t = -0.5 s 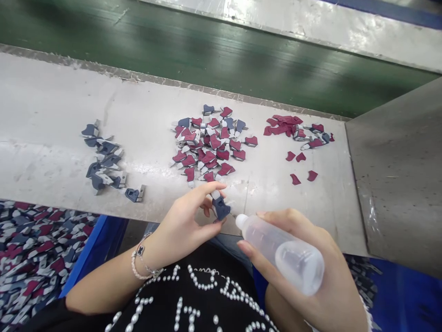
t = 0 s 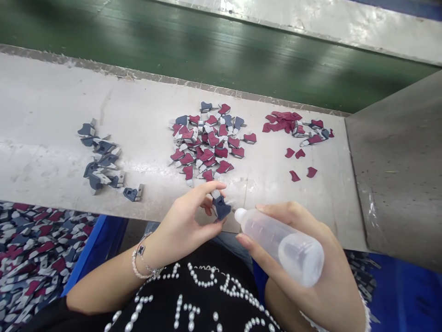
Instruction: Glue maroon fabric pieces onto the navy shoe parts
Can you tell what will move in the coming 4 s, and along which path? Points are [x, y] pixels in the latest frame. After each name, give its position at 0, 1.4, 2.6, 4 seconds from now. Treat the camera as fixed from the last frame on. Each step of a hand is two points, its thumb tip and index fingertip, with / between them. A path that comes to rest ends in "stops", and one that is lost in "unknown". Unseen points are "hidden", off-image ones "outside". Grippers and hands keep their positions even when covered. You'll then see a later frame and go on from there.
navy and gray shoe part: [220, 206] [213, 198] [222, 201] [225, 208]
maroon fabric piece: [294, 176] [295, 174] [228, 207] [226, 216]
left hand: [220, 220]/[227, 188] [215, 203]/[213, 193] [216, 206]/[215, 202] [214, 222]/[219, 213]
right hand: [241, 232]/[250, 223] [293, 171]/[296, 166] [232, 208]/[228, 212] [230, 213]/[228, 210]

